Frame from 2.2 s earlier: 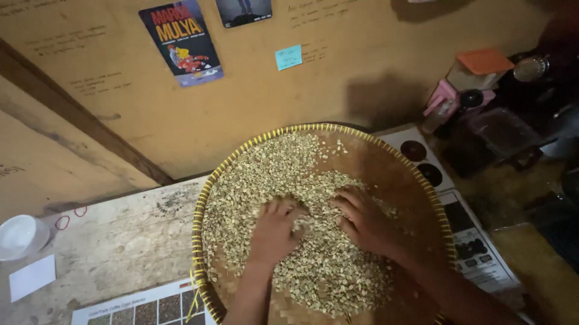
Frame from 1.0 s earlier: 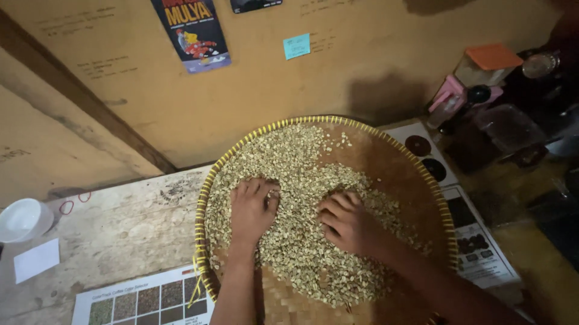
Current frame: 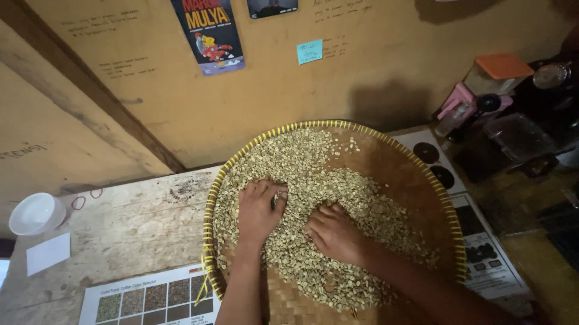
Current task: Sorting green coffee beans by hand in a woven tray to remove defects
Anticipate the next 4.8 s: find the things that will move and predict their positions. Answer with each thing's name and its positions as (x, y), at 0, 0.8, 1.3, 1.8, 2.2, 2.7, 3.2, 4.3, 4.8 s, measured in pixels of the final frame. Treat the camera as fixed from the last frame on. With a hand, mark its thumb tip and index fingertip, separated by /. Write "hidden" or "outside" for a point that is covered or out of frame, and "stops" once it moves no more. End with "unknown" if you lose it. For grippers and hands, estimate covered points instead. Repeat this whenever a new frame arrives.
left hand: (284, 197)/(286, 193) (283, 196)/(285, 193) (284, 191)/(285, 185) (304, 203)/(303, 192) (281, 202)/(287, 191) stops
right hand: (309, 231)/(311, 233) (331, 213)/(327, 224) (314, 236)/(314, 229) (332, 195)/(325, 190) (320, 202)/(316, 199) (318, 237)/(315, 236) (298, 243)/(295, 243) (310, 234)/(306, 232) (311, 240)/(309, 240)

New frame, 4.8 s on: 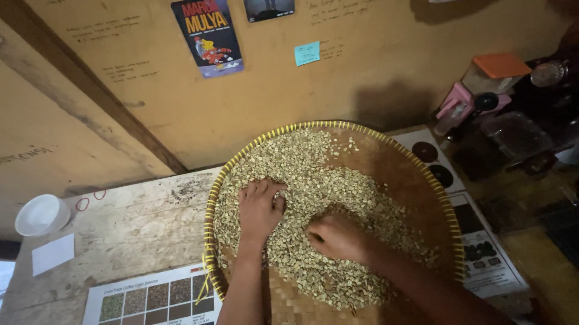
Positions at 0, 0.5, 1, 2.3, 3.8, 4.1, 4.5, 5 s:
pile of green coffee beans: (307, 215) (304, 215) (311, 214) (311, 219) (321, 218) (311, 212) (311, 209) (308, 201)
left hand: (280, 199)/(285, 192) (359, 242)/(353, 222) (293, 210)/(307, 195) (296, 190)/(291, 173) (282, 193)/(283, 179) (259, 191)/(262, 181) (248, 188)/(251, 177) (244, 186)/(248, 175)
right hand: (312, 239)/(310, 239) (346, 212)/(347, 214) (364, 249)/(353, 245) (357, 206)/(356, 207) (426, 219)/(417, 212) (330, 299)/(308, 278) outside/(278, 292) (298, 224)/(297, 212)

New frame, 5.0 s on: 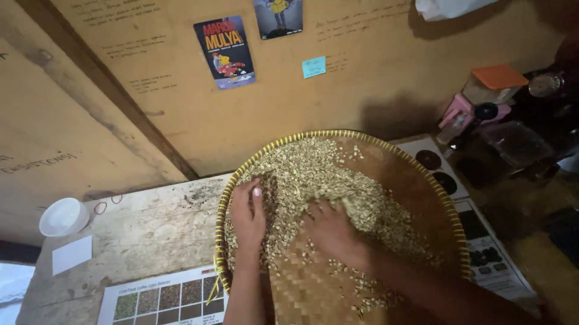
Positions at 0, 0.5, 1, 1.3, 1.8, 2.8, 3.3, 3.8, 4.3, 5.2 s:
pile of green coffee beans: (315, 206) (325, 206) (328, 205) (317, 204) (316, 212) (316, 211) (316, 210) (315, 211) (316, 213) (314, 216)
left hand: (255, 190)/(259, 179) (221, 191)/(223, 180) (239, 192)/(240, 180) (264, 193)/(263, 184) (359, 238)/(360, 211) (340, 232)/(345, 211) (290, 207)/(300, 196) (297, 198)/(296, 192) (292, 192)/(292, 190) (291, 195)/(291, 191)
right hand: (305, 227)/(305, 217) (249, 277)/(249, 264) (270, 206)/(272, 185) (319, 239)/(311, 216) (354, 208)/(352, 193) (360, 206)/(359, 195) (347, 228)/(335, 226) (336, 241)/(332, 233) (338, 208)/(340, 212) (336, 205)/(337, 207)

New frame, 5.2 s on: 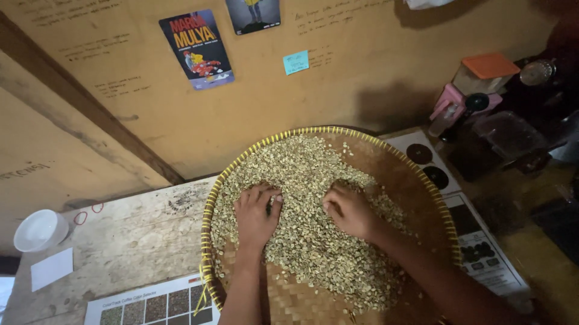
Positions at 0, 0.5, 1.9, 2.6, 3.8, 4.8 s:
left hand: (279, 197)/(280, 193) (279, 197)/(279, 193) (273, 194)/(268, 191) (269, 195)/(264, 189) (269, 194)/(264, 190) (263, 195)/(260, 184)
right hand: (327, 204)/(327, 207) (329, 211)/(326, 217) (328, 208)/(327, 201) (316, 229)/(307, 224) (353, 213)/(349, 212) (350, 302)/(331, 273)

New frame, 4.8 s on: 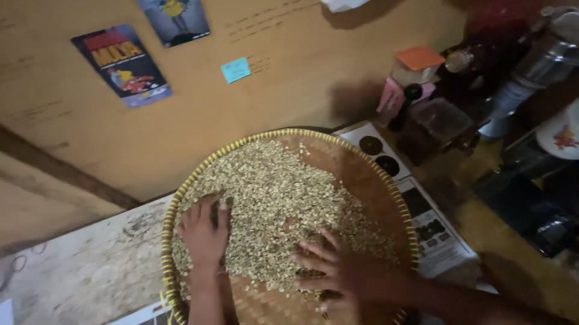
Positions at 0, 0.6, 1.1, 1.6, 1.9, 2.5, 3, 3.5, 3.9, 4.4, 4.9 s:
pile of green coffee beans: (268, 215) (273, 215) (274, 210) (283, 201) (274, 202) (261, 216) (270, 220) (267, 219) (273, 221) (269, 219) (271, 225)
left hand: (223, 207)/(219, 197) (219, 204)/(216, 195) (209, 201)/(208, 193) (202, 206)/(199, 198) (209, 204)/(208, 196) (326, 258)/(327, 227) (261, 221)/(263, 203) (245, 210)/(243, 199) (241, 210)/(240, 198) (236, 208)/(234, 197) (233, 206)/(231, 195)
right hand: (319, 300)/(298, 275) outside/(252, 314) (255, 305)/(232, 284) (221, 245)/(222, 232) (258, 238)/(256, 211) (322, 198)/(320, 188) (304, 244)/(297, 226) (332, 241)/(330, 219) (372, 238)/(360, 222) (294, 268)/(285, 245) (299, 232)/(292, 221)

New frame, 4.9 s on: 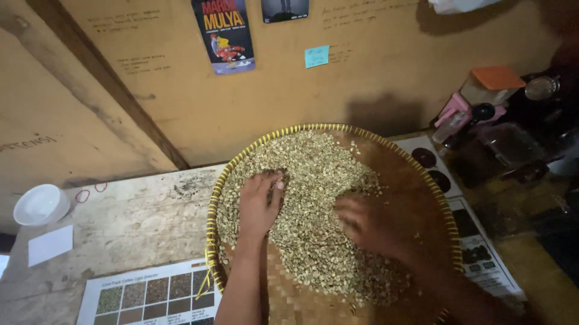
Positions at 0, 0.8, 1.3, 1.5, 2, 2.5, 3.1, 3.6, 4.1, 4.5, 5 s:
pile of green coffee beans: (309, 213) (303, 216) (299, 221) (294, 224) (297, 228) (311, 225) (310, 224) (309, 223) stops
left hand: (281, 186)/(281, 175) (270, 180)/(272, 174) (265, 178)/(269, 171) (262, 177)/(263, 171) (277, 185)/(272, 170) (301, 200)/(306, 187) (285, 187)/(284, 175) stops
right hand: (338, 224)/(333, 213) (316, 236)/(306, 221) (289, 167)/(293, 146) (272, 190)/(269, 172) (327, 256)/(314, 246) (333, 234)/(326, 221) (335, 227)/(331, 216) (334, 241)/(318, 228) (331, 245)/(323, 241) (326, 254)/(324, 254) (329, 246)/(325, 243)

